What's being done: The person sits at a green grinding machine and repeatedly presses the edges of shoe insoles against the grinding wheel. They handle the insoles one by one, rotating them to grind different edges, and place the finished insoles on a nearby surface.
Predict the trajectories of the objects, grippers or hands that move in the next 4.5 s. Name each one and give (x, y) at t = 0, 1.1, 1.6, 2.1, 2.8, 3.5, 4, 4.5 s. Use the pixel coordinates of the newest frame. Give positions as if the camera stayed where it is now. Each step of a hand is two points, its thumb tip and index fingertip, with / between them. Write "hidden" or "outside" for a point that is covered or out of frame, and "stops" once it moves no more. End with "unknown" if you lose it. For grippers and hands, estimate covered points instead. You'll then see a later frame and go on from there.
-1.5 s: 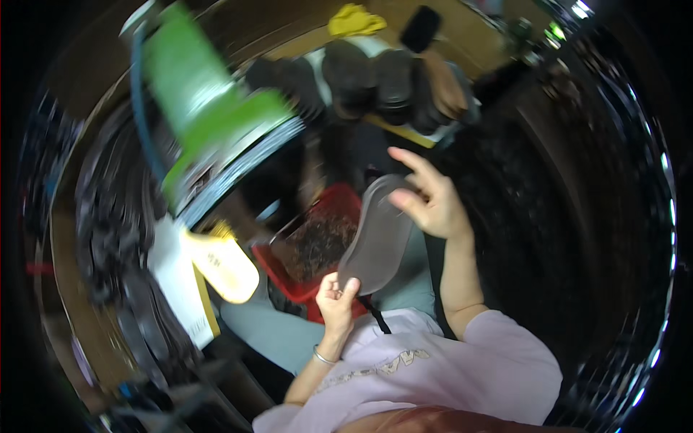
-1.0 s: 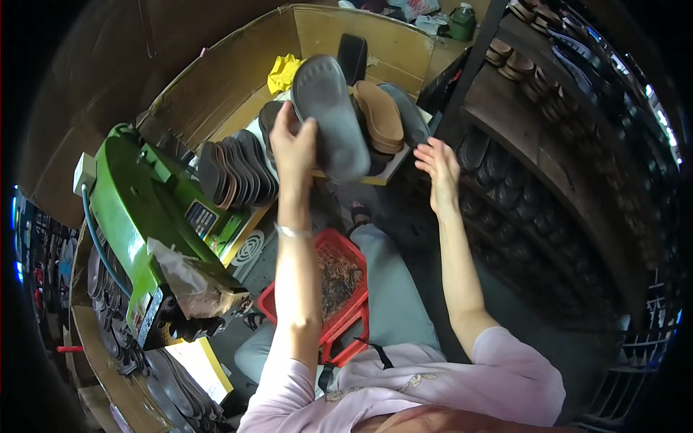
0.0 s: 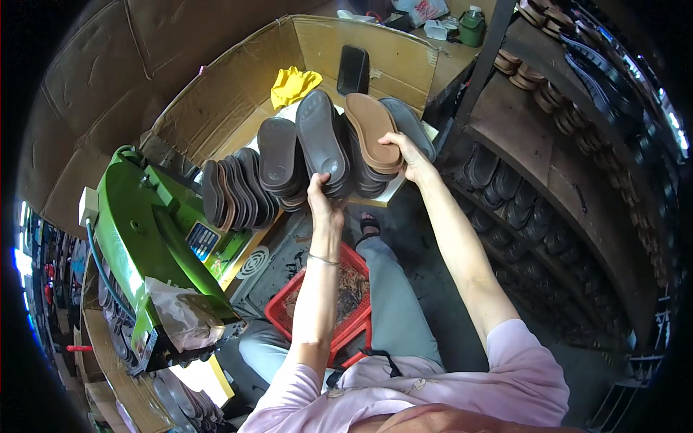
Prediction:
dark grey insole: (321, 136) (323, 155) (315, 156) (332, 160) (400, 175) (496, 188) (564, 134) hidden
stack of dark grey insoles: (326, 149) (328, 167) (334, 171) (359, 182) (460, 197) (585, 217) (579, 153) (544, 130)
tan-topped stack of insoles: (372, 141) (372, 156) (384, 155) (429, 186) (504, 106) (520, 108) (509, 109) (509, 109)
left hand: (324, 174)/(332, 169) (322, 177)/(335, 175) (311, 184)/(323, 175) (322, 189)/(339, 180) (373, 214)/(391, 204) (471, 214)/(479, 202) (556, 134)/(555, 146) (455, 186)/(453, 179)
right hand: (384, 138)/(381, 139) (385, 158)/(378, 164) (396, 169)/(388, 167) (452, 215)/(436, 206) (511, 93)/(503, 101) (547, 103)/(534, 121) (584, 146)/(564, 136) (556, 117)/(552, 111)

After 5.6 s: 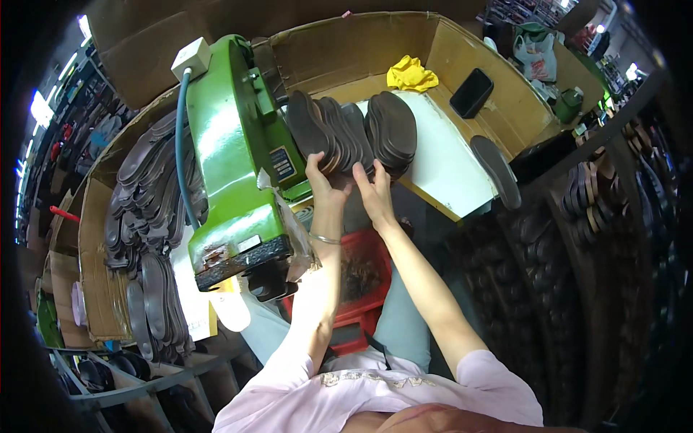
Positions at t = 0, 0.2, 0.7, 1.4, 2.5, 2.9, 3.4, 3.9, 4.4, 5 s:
fanned stack of dark and tan insoles: (329, 134) (326, 131) (336, 138) (336, 153) (431, 136) (440, 137) (441, 137) (435, 136) (446, 142) (447, 198)
stack of dark brown insoles: (391, 132) (391, 132) (391, 132) (391, 132) (391, 132) (390, 130) (393, 136) (393, 132) (407, 138) (393, 201)
left hand: (323, 150)/(335, 148) (324, 148)/(332, 151) (334, 164)/(339, 164) (318, 186)/(326, 177) (364, 135)/(361, 142) (394, 131)/(371, 112) (396, 136)/(381, 118) (397, 123)/(375, 118) (393, 114)/(395, 122) (376, 199)/(388, 196)
right hand: (357, 168)/(376, 163) (357, 148)/(375, 154) (355, 183)/(372, 175) (350, 188)/(363, 170) (450, 148)/(456, 143) (462, 128)/(453, 132) (433, 131)/(444, 134) (430, 124)/(435, 130) (455, 135)/(467, 140) (460, 219)/(461, 215)

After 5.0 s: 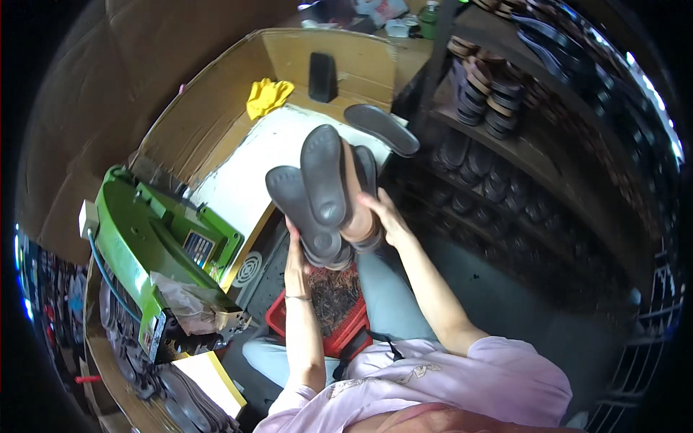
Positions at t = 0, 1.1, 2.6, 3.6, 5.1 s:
fanned stack of dark and tan insoles: (341, 186) (581, 167) (554, 143) stops
stack of dark brown insoles: (304, 216) (552, 150) (531, 130) stops
grey insole with raised rim: (382, 129) (382, 129) (382, 129) (557, 126) hidden
left hand: (291, 223)/(306, 212) (571, 122)/(554, 117) (497, 148)/(498, 140) (539, 132)/(563, 126) (222, 371)/(218, 366)
right hand: (367, 195)/(377, 188) (594, 162)/(580, 152) (582, 155)/(580, 162) (557, 135)/(565, 129) (294, 299)/(288, 291)

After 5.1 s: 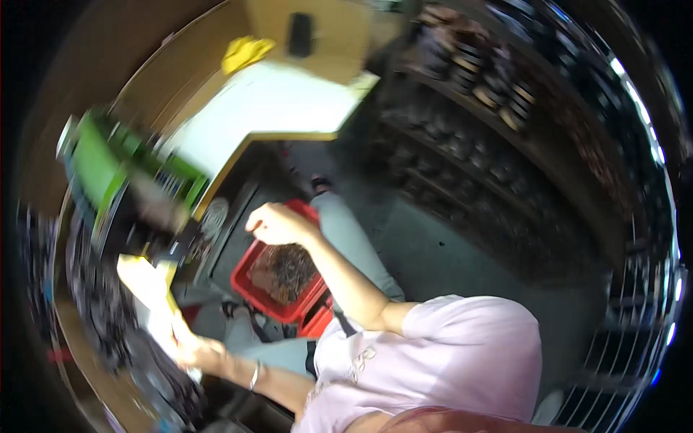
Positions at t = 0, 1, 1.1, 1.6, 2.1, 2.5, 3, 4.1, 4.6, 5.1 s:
dark grey insole: hidden (185, 350) (254, 330) (278, 262) (290, 238) (249, 250) (250, 290) (260, 248) (240, 293) (254, 283)
left hand: (181, 317)/(178, 311) (214, 385)/(172, 376) (252, 366)/(202, 340) (256, 247)/(255, 258) (256, 263)/(250, 259) (217, 283)/(209, 274) (246, 333)/(240, 323) (244, 279)/(226, 268) (234, 326)/(226, 324) (252, 315)/(242, 311)
right hand: (260, 240)/(255, 232) (269, 285)/(253, 292) (290, 276)/(276, 279) (308, 298)/(302, 288) (333, 204)/(333, 190) (270, 187)/(269, 171) (238, 252)/(231, 230) (292, 184)/(290, 177) (243, 249)/(235, 235) (262, 252)/(256, 231)

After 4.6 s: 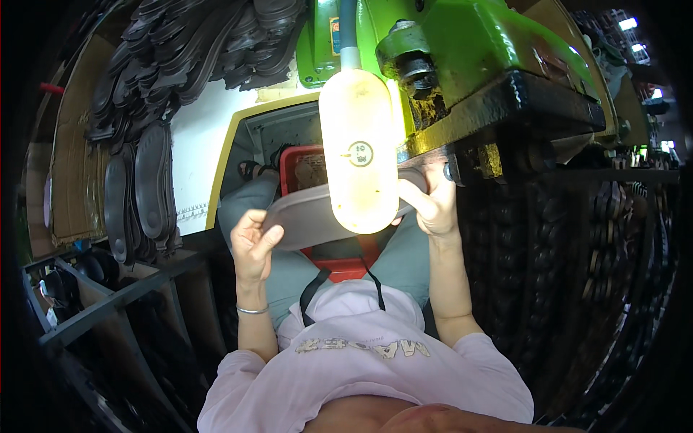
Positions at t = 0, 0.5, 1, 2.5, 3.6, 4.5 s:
dark grey insole: (338, 212) (355, 211) (360, 199) (353, 203) (369, 204) hidden
dark grey insole: (154, 181) (154, 181) (154, 181) (154, 181) (154, 181) (189, 197)
left hand: (285, 229)/(277, 218) (309, 228)/(304, 217) (303, 213)/(303, 200) (288, 206)/(303, 183) (257, 191)/(270, 175) (193, 252)/(172, 234)
right hand: (397, 184)/(399, 160) (404, 199)/(417, 176) (433, 187)/(441, 171) (443, 170)/(423, 168) (437, 220)/(436, 209) (394, 138)/(386, 133)

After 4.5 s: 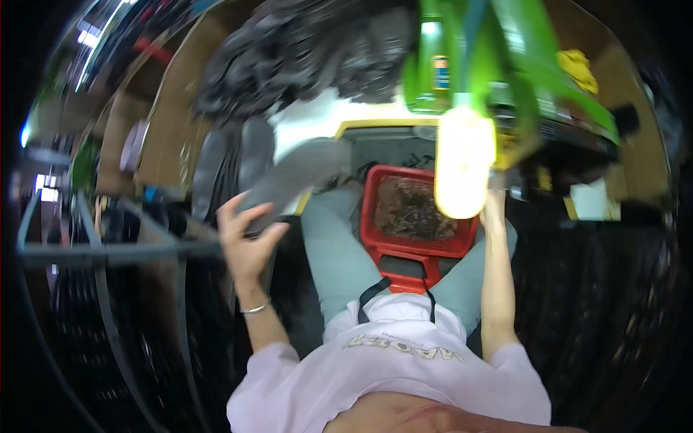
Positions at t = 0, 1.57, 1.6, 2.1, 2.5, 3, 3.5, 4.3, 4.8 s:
dark grey insole: (292, 182) (445, 221) (443, 223) (461, 238) (485, 244) (436, 212) (442, 240) (553, 114) (555, 125)
dark grey insole: (256, 152) (256, 152) (256, 152) (256, 152) (256, 152) (256, 152) (256, 152) (261, 157) (447, 252)
left hand: (282, 229)/(268, 209) (384, 226)/(384, 211) (379, 232)/(379, 217) (454, 214)/(454, 202) (450, 222)/(449, 204) (387, 201)/(385, 182) (415, 280)/(414, 275) (260, 191)/(239, 183) (396, 248)/(397, 196)
right hand: (476, 171)/(470, 166) (505, 217)/(518, 196) (498, 217)/(511, 195) (458, 239)/(474, 217) (520, 283)/(527, 270) (512, 201)/(521, 178) (455, 202)/(467, 191) (540, 131)/(555, 137) (465, 271)/(465, 255)

